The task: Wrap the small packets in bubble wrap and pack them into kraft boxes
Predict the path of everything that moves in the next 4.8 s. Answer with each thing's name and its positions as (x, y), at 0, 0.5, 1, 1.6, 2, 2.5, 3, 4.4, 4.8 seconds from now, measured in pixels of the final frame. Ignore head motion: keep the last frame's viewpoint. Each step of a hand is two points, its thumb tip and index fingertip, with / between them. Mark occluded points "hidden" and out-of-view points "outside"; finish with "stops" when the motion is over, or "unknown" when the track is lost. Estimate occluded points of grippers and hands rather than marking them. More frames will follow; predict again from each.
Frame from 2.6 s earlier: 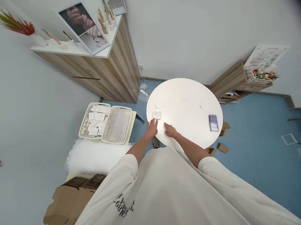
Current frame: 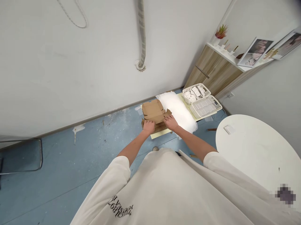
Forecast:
brown kraft folding box: (155, 111) (156, 106) (193, 105) (264, 147) (275, 158) (267, 154) (262, 153) (265, 152) (266, 153)
left hand: (154, 126)/(154, 124) (153, 120)/(155, 111) (187, 119)/(188, 111) (246, 153)/(247, 146) (250, 160)/(251, 155) (242, 154)/(242, 154) (233, 153)/(237, 152) (239, 155)/(246, 155) (239, 154)/(246, 155)
right hand: (166, 122)/(163, 123) (165, 116)/(161, 110) (198, 119)/(194, 111) (257, 161)/(256, 150) (261, 172)/(260, 163) (252, 168)/(249, 162) (246, 167)/(243, 164) (263, 161)/(262, 160) (264, 164)/(262, 162)

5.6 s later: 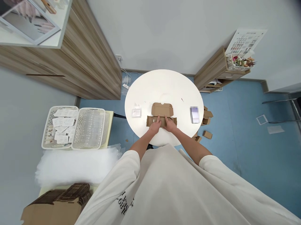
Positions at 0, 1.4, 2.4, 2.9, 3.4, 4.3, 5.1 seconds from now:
left hand: (157, 127)/(161, 123) (157, 125)/(157, 120) (157, 126)/(157, 121) (156, 127)/(159, 117) stops
right hand: (163, 127)/(166, 116) (163, 128)/(166, 115) (163, 128)/(166, 115) (164, 128)/(166, 117) (174, 127)/(173, 119) (169, 123)/(170, 121) (171, 124)/(171, 122)

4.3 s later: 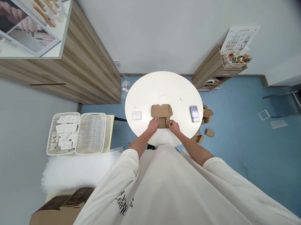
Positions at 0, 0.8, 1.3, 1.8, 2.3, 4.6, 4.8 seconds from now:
small bubble-wrapped packet: (136, 115) (136, 115) (136, 115) (136, 115) (136, 115) (165, 123) (165, 123)
left hand: (155, 128)/(159, 118) (155, 129)/(159, 119) (155, 129)/(159, 119) (156, 129)/(158, 119) (136, 115)/(131, 114) unknown
right hand: (169, 123)/(170, 121) (171, 124)/(171, 122) (167, 127)/(168, 120) (167, 128)/(165, 118) (167, 128)/(165, 118) (174, 114)/(174, 112) (173, 111)/(171, 113)

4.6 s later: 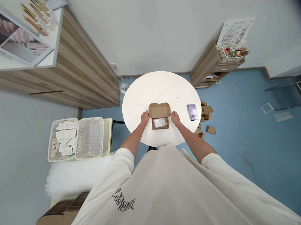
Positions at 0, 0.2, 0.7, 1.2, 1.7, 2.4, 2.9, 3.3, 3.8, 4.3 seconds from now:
right hand: (171, 113)/(172, 111) (170, 111)/(168, 112) (172, 109)/(167, 111) (170, 111)/(166, 111) (166, 128)/(164, 124) (166, 129)/(165, 122) (167, 120)/(166, 115) stops

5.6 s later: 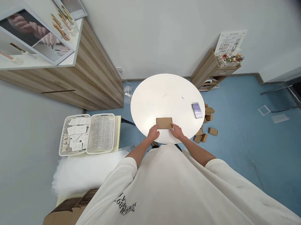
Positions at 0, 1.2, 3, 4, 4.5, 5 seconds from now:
brown kraft folding box: (164, 123) (175, 130) (227, 105) hidden hidden hidden
left hand: (158, 131)/(159, 124) (172, 140)/(171, 132) (221, 111)/(219, 103) (199, 116)/(198, 110) (176, 128)/(174, 120) (158, 137)/(155, 129)
right hand: (171, 128)/(171, 123) (181, 136)/(181, 130) (227, 115)/(226, 112) (210, 114)/(206, 111) (186, 125)/(183, 121) (167, 132)/(163, 129)

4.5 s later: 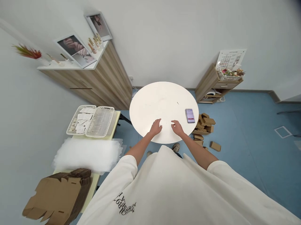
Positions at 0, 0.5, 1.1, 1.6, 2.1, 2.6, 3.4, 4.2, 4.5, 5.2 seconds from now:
small clear plastic case: hidden hidden hidden hidden (107, 114) (106, 113) (106, 112) (137, 110) (154, 117) (161, 120)
left hand: (162, 126)/(162, 119) (144, 131)/(143, 124) (137, 134)/(135, 129) (113, 125)/(114, 120) (105, 119)/(106, 114) (104, 118)/(105, 111) (103, 117)/(104, 110) (136, 112)/(137, 109) (152, 121)/(153, 118) (160, 128)/(161, 126)
right hand: (173, 124)/(171, 121) (153, 128)/(151, 125) (145, 129)/(142, 127) (124, 121)/(122, 119) (109, 113)/(109, 112) (111, 113)/(111, 113) (110, 112)/(110, 112) (140, 113)/(140, 111) (157, 120)/(156, 119) (164, 123)/(161, 120)

